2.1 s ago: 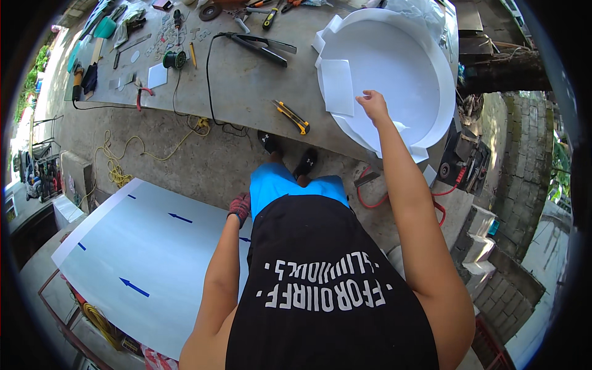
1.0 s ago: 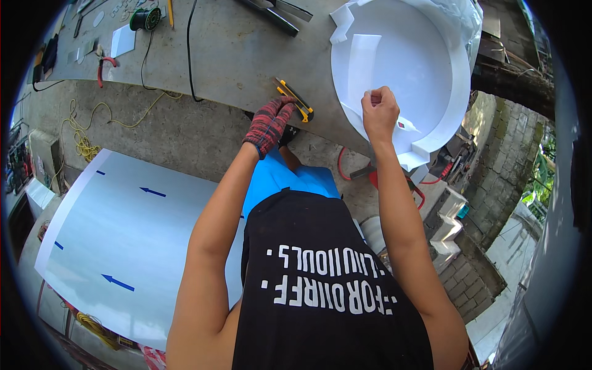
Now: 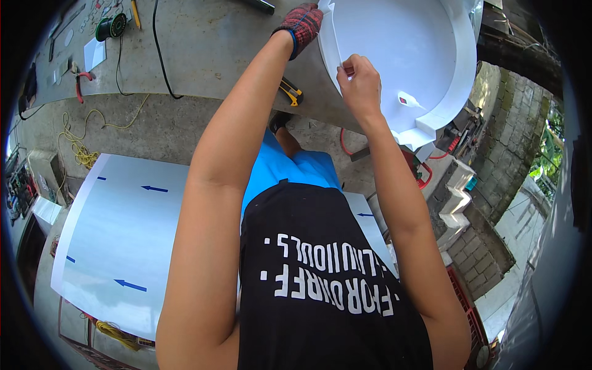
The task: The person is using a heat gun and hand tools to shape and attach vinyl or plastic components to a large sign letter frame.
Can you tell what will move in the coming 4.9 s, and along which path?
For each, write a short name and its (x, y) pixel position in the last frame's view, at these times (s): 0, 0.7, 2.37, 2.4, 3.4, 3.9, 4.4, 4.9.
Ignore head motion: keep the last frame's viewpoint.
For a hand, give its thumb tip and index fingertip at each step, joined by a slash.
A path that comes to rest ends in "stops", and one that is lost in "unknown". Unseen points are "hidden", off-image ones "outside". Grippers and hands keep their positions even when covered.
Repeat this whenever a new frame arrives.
white plastic strip: (331, 46) (339, 51) (346, 67) (346, 66) (347, 71) (347, 71) (339, 61) (332, 57)
left hand: (318, 15)/(318, 11) (286, 35)/(288, 29) (332, 42)/(335, 34) (333, 41)/(335, 34) (329, 42)/(331, 32) (327, 41)/(328, 34) (335, 11)/(338, 6) (319, 9)/(326, 8)
right hand: (341, 69)/(346, 69) (345, 67)/(352, 66) (355, 99)/(360, 95) (355, 99)/(360, 95) (353, 94)/(356, 94) stops

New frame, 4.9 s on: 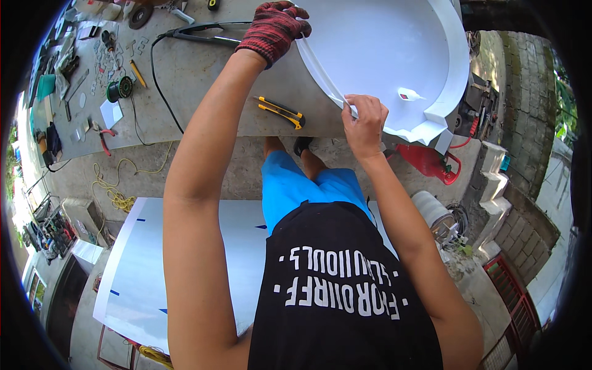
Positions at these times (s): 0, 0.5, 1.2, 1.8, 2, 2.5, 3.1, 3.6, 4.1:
white plastic strip: (320, 74) (338, 156) (349, 198) (272, 231) (268, 236) (275, 237) (282, 226) (333, 117) (325, 54)
left hand: (295, 33)/(301, 29) (269, 135)/(268, 123) (310, 186)/(314, 178) (236, 203)/(244, 209) (232, 203)/(242, 212) (243, 220)/(250, 217) (245, 215)/(253, 205) (232, 113)/(240, 103) (271, 111)/(276, 106)
right hand: (348, 106)/(349, 102) (404, 153)/(403, 141) (372, 176)/(367, 170) (289, 212)/(294, 204) (282, 218)/(288, 208) (289, 219)/(293, 210) (301, 209)/(306, 198) (350, 123)/(356, 128) (329, 53)/(338, 56)

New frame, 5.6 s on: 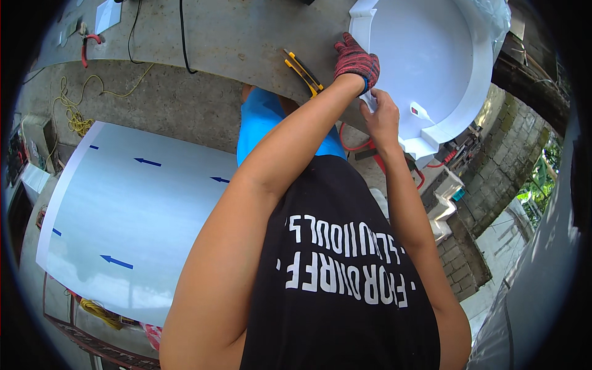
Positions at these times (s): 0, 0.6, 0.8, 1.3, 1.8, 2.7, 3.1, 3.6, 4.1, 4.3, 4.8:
white plastic strip: (363, 48) (365, 52) (367, 53) (366, 74) (362, 78) (363, 80) (363, 82) (359, 84) (348, 75) stops
left hand: (364, 68)/(360, 33) (374, 60)/(341, 38) (376, 60)/(343, 34) (360, 52)/(359, 54) (357, 54)/(355, 55) (355, 56)/(355, 56) (356, 60)/(355, 59) (353, 62)/(350, 61) (345, 66)/(344, 61) stops
right hand: (366, 99)/(369, 89) (371, 99)/(372, 93) (371, 99)/(372, 93) (370, 98)/(371, 93) (368, 97)/(369, 93) (370, 98)/(370, 93) (368, 97)/(369, 93) (382, 143)/(391, 129) (358, 151)/(363, 142) (354, 148)/(358, 141) (366, 131)/(371, 125)

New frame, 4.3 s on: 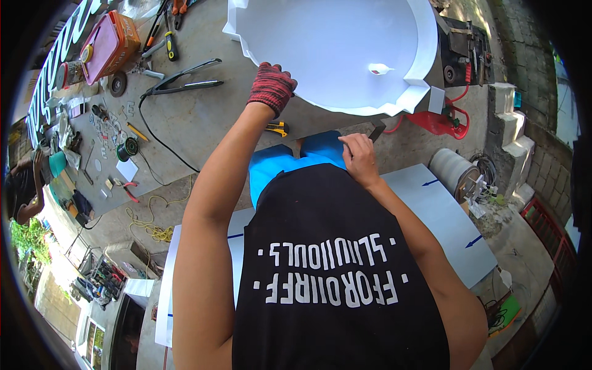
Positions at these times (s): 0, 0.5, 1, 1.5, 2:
right hand: (346, 146)/(343, 139) (337, 129)/(335, 122) (318, 108)/(318, 104) (319, 105)/(321, 102) (318, 102)/(319, 98)

